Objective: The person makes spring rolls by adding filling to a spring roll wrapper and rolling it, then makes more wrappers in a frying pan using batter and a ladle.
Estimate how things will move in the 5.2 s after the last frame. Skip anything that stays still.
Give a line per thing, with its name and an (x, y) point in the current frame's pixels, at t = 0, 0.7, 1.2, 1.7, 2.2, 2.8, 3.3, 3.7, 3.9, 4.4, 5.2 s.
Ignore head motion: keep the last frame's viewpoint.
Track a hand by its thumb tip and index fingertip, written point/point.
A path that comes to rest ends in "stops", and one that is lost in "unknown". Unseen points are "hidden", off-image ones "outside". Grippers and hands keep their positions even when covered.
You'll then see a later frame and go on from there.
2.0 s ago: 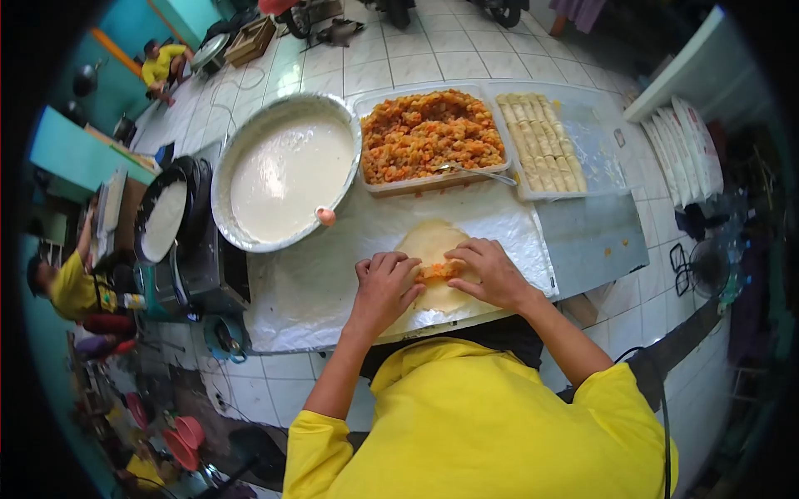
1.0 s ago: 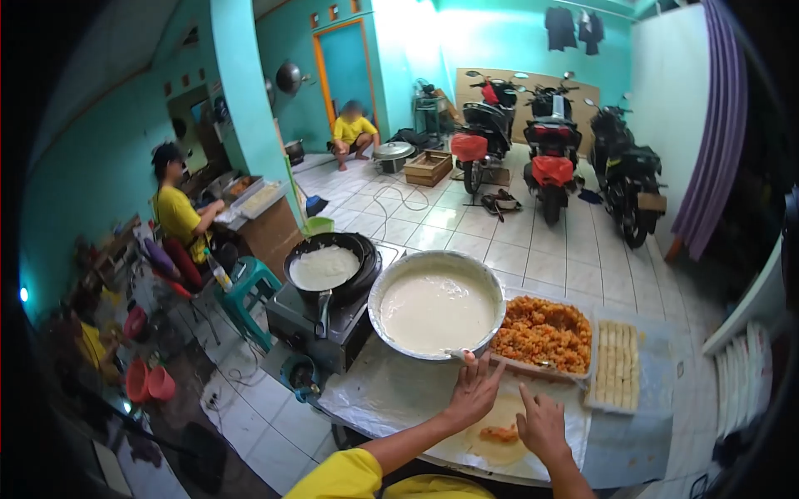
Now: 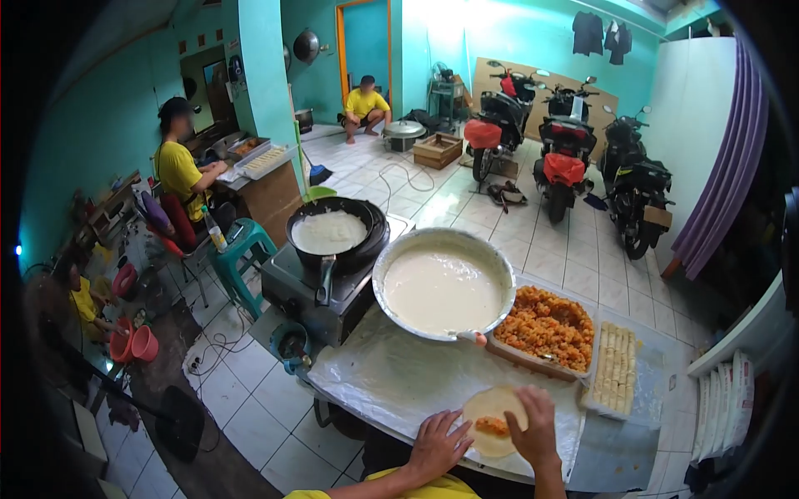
left hand: (469, 441)/(468, 423) (455, 431)/(456, 417) (457, 421)/(461, 412) (486, 432)/(488, 421) (475, 422)/(482, 410) (481, 431)/(490, 416) (482, 434)/(490, 400) (519, 427)/(537, 419) (513, 424)/(522, 422) (510, 425)/(515, 419) (511, 435)/(515, 420)
right hand: (510, 412)/(524, 388) (475, 417)/(459, 407) (488, 422)/(478, 416) (501, 419)/(495, 413) (533, 413)/(532, 404) (486, 396)/(498, 388) (516, 401)/(524, 394) (512, 445)/(538, 429) (511, 441)/(537, 427) (504, 441)/(512, 438) (539, 421)/(542, 416)

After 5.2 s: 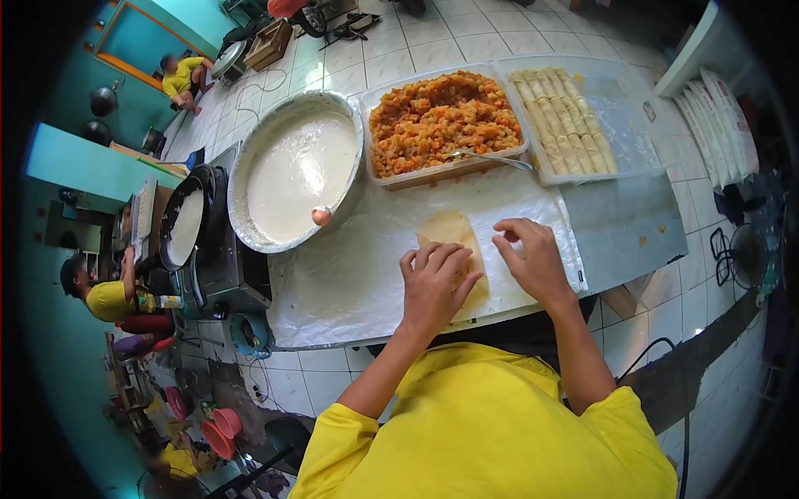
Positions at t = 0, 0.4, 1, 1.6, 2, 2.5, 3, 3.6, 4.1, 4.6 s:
spring roll wrapper with filling: (452, 256) (453, 254) (450, 261) (450, 261) (450, 261) (446, 241) (445, 239) (447, 245) (444, 236) (442, 238)
left hand: (475, 274)/(467, 255) (478, 277)/(471, 259) (441, 283)/(438, 264) (443, 284)/(436, 265) (444, 304)/(444, 292) (428, 258)/(419, 255) (455, 278)/(448, 256) (438, 280)/(438, 256) (438, 263)/(436, 243) (433, 267)/(423, 246)
right hand: (497, 241)/(499, 231) (470, 213)/(476, 203) (472, 276)/(466, 258) (466, 273)/(464, 257) (490, 294)/(482, 282) (470, 261)/(469, 245) (468, 269)/(463, 254) (468, 272)/(464, 253) (457, 258)/(455, 238) (470, 256)/(465, 228)

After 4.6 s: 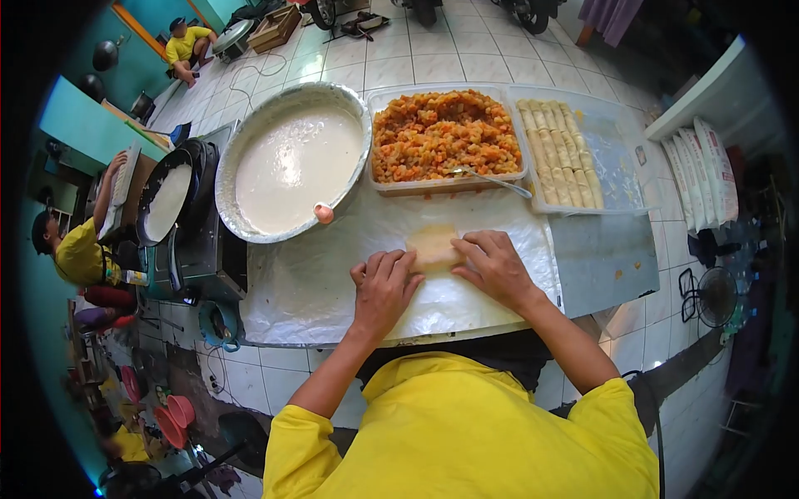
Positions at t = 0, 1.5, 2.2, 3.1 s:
spring roll wrapper with filling: (433, 251) (419, 227) (438, 240) (515, 254)
left hand: (420, 278)/(413, 256) (420, 242)/(405, 202) (432, 244)/(423, 226) (476, 261)/(476, 240)
right hand: (458, 272)/(458, 243) (436, 245)/(436, 214) (439, 258)/(439, 236) (513, 264)/(511, 238)

